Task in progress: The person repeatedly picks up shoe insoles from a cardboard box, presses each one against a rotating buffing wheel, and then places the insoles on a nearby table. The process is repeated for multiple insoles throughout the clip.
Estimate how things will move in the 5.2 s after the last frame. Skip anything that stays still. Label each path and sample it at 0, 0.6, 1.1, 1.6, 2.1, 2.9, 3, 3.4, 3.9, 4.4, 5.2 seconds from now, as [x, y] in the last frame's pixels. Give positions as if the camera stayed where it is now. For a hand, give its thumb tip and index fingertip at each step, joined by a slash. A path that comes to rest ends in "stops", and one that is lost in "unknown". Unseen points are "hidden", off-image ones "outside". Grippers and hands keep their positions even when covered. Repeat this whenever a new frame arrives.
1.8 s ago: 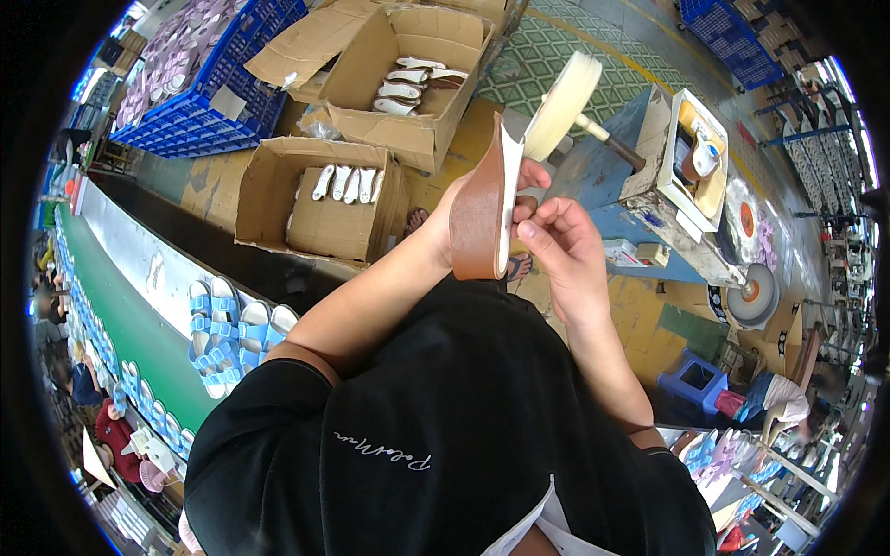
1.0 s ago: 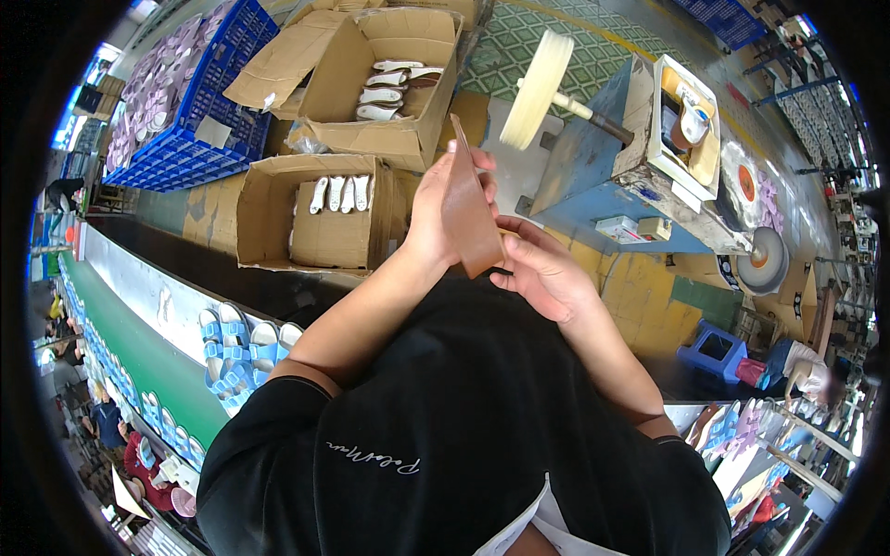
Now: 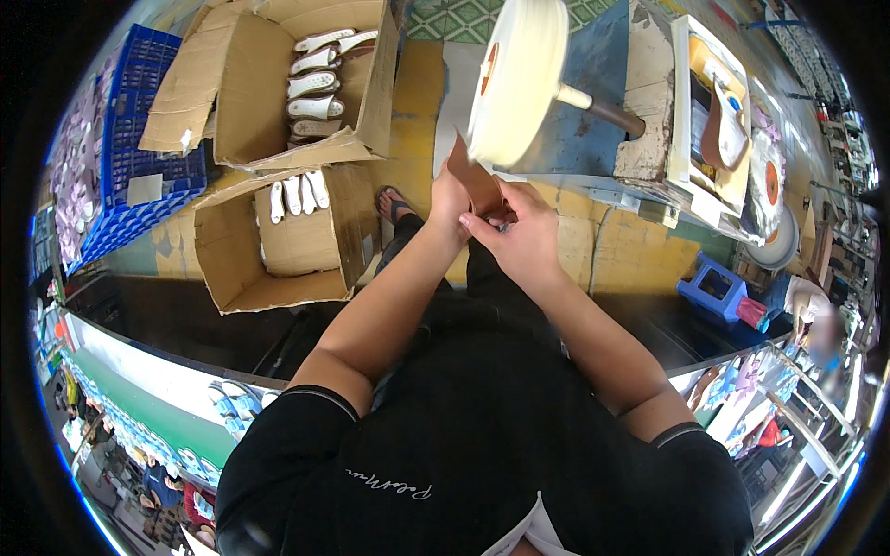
brown wedge heel with white top: [477, 181] [486, 182] [494, 190] [500, 277] [518, 345] [515, 273] [497, 256] [487, 194] [493, 175] [487, 175] [523, 284]
left hand: [462, 141]/[482, 150] [471, 151]/[494, 156] [486, 166]/[510, 178] [470, 222]/[495, 216] [468, 305]/[491, 205] [490, 252]/[514, 254] [472, 239]/[498, 249] [469, 192]/[493, 206] [491, 167]/[508, 172] [483, 169]/[500, 175] [494, 263]/[510, 235]
right hand: [467, 218]/[486, 177] [466, 206]/[490, 178] [482, 211]/[508, 186] [500, 348]/[539, 306] [529, 380]/[572, 376] [553, 253]/[551, 203] [532, 250]/[523, 205] [512, 193]/[503, 169] [506, 167]/[508, 150] [499, 171]/[499, 154] [546, 290]/[563, 213]

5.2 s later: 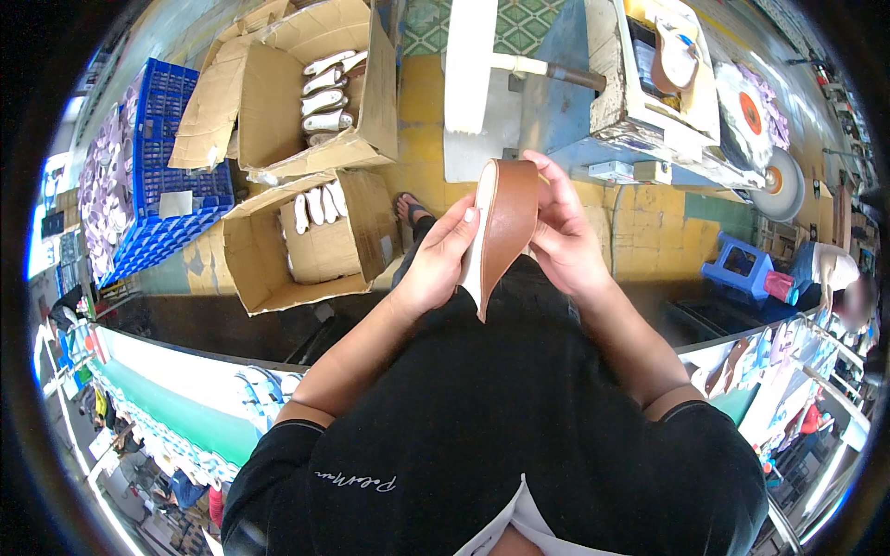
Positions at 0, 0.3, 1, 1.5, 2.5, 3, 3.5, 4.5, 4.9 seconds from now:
brown wedge heel with white top: [501, 225] [523, 256] [519, 269] [514, 272] [465, 276] [468, 255] [456, 246] [479, 285] [486, 279]
brown wedge heel with white top: [674, 58] [674, 58] [674, 58] [674, 58] [674, 58] [674, 58] [663, 45] [451, 255] [461, 253]
left hand: [470, 207]/[489, 190] [485, 247]/[504, 187] [477, 245]/[506, 194] [472, 242]/[498, 190] [393, 214]/[493, 199] [433, 214]/[469, 197] [406, 211]/[452, 194] [460, 255]/[466, 229] [471, 254]/[476, 226]
right hand: [517, 221]/[526, 155] [540, 268]/[569, 165] [558, 296]/[567, 173] [555, 290]/[568, 177] [515, 288]/[525, 222] [622, 154]/[643, 121] [648, 49]/[690, 56] [515, 200]/[519, 164] [666, 87]/[664, 77]

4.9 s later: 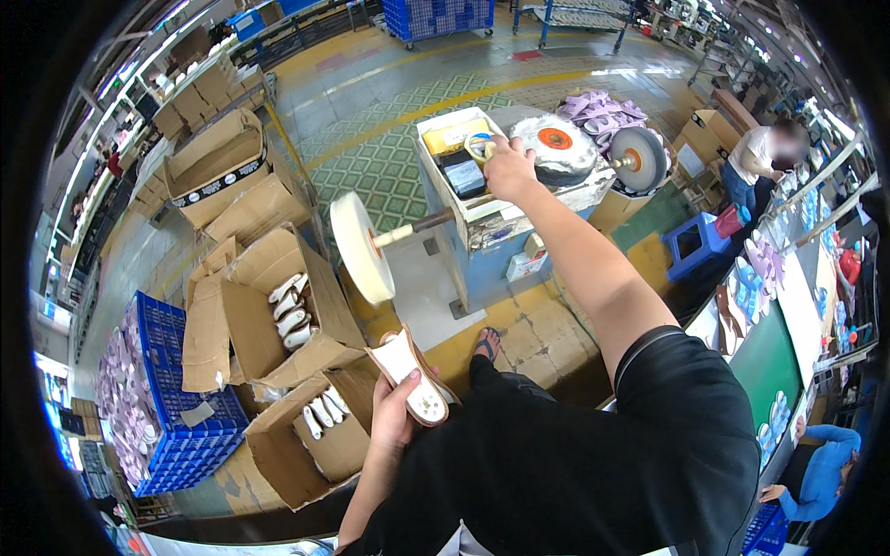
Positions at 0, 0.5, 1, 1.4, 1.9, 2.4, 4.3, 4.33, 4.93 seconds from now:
brown wedge heel with white top: [410, 377] [413, 376] [409, 379] [410, 370] [441, 352] [456, 346] [496, 320] [495, 320] [491, 314]
thin rubber band: hidden [486, 149] [488, 155] [488, 174] hidden hidden hidden hidden hidden
left hand: [414, 372]/[413, 355] [416, 372]/[417, 355] [414, 373]/[411, 358] [414, 366]/[410, 351] [445, 347]/[430, 316] [452, 333]/[443, 306] [484, 331]/[481, 304] [483, 333]/[480, 307] [476, 345]/[477, 313]
right hand: [494, 179]/[490, 173] [485, 144]/[492, 144] [493, 148]/[496, 149] [485, 159]/[482, 162] [447, 354]/[451, 352] [459, 341]/[460, 333] [463, 364]/[482, 308] [461, 368]/[480, 312] [410, 370]/[428, 323]

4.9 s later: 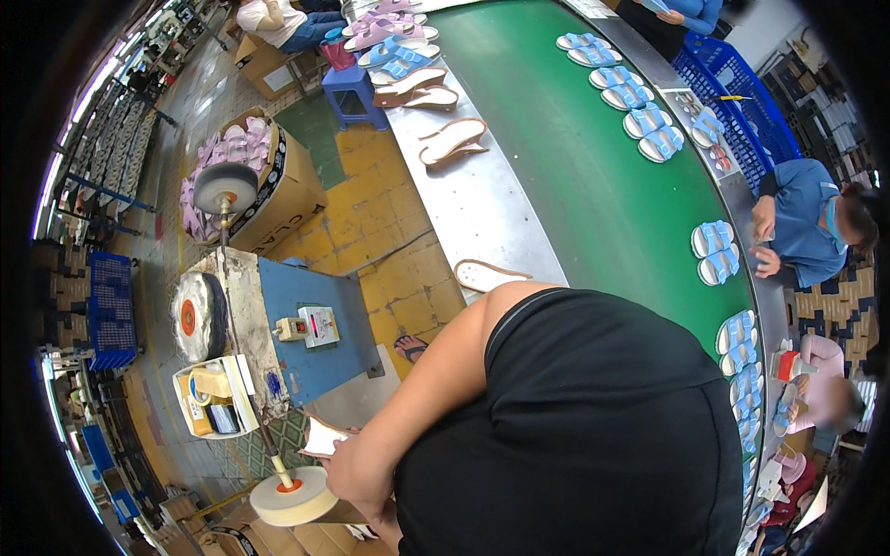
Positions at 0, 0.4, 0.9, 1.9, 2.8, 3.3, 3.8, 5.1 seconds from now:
brown wedge heel with white top: hidden hidden [357, 455] [372, 452] [377, 455] [356, 467] [374, 502] hidden
brown wedge heel with white top: [328, 442] [369, 453] [381, 455] [388, 443] [397, 456] [387, 471] [404, 495] [494, 520]
thin rubber band: hidden hidden hidden [324, 433] [386, 437] hidden hidden hidden
left hand: [362, 449]/[337, 434] [371, 456]/[326, 442] [390, 469]/[342, 444] [399, 454]/[349, 433] [401, 467]/[356, 457] [394, 475]/[353, 474] [395, 503]/[380, 488] [496, 518]/[499, 523]
right hand: [377, 513]/[342, 483] [315, 468]/[316, 462] [335, 416]/[338, 415] [302, 424]/[299, 425] [372, 416]/[376, 420] [377, 415]/[382, 419] [380, 464]/[372, 468] [403, 416]/[404, 406]

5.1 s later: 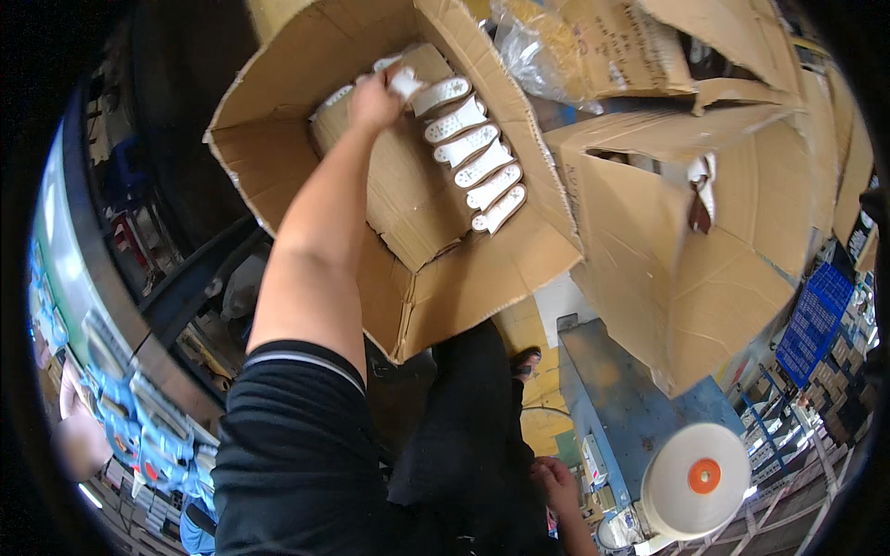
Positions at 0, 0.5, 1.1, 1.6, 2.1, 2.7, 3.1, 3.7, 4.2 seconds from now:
brown wedge heel with white top: [402, 83] [427, 61] [412, 70] stops
brown wedge heel with white top: outside outside outside outside outside outside outside outside [448, 536]
left hand: [396, 93]/[388, 72] [420, 74]/[419, 46] [479, 177]/[478, 154] [463, 170]/[466, 162] [469, 194]/[472, 157] [510, 377]/[510, 352] [524, 420]/[530, 394] [536, 477]/[553, 453] [535, 460]/[552, 429]
right hand: [538, 467]/[534, 461] [528, 455]/[520, 453] [518, 453]/[512, 450] [506, 451]/[499, 448] [509, 450]/[501, 446] [519, 477]/[524, 465] [502, 513]/[494, 502] [448, 545]/[449, 543] [440, 523]/[440, 523]

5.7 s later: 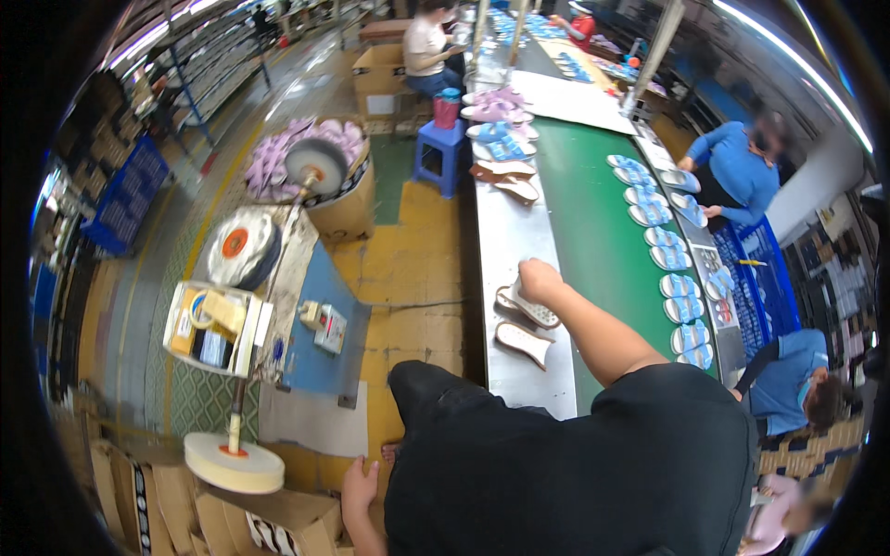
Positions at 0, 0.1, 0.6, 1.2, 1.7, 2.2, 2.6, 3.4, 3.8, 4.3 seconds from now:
brown wedge heel with white top: [534, 299] [519, 304] [515, 304] [357, 473] [322, 538] [320, 541] [327, 555] outside outside outside
brown wedge heel with white top: [519, 309] [516, 315] [528, 324] hidden hidden hidden hidden hidden hidden hidden
left hand: [377, 462]/[361, 455] [382, 465]/[367, 459] [396, 500]/[378, 495] [336, 502]/[302, 458] [300, 547]/[291, 505] [300, 548]/[289, 512] [299, 549]/[304, 529] outside/[297, 552] outside/[300, 547] outside/[294, 547]
right hand: [522, 295]/[524, 277] [510, 289]/[512, 279] [511, 309]/[517, 276] [319, 453]/[322, 422] [354, 519]/[316, 491] [360, 513]/[325, 496] [357, 523]/[331, 511] [353, 553]/outside [358, 545]/[349, 551] [354, 545]/[345, 547]

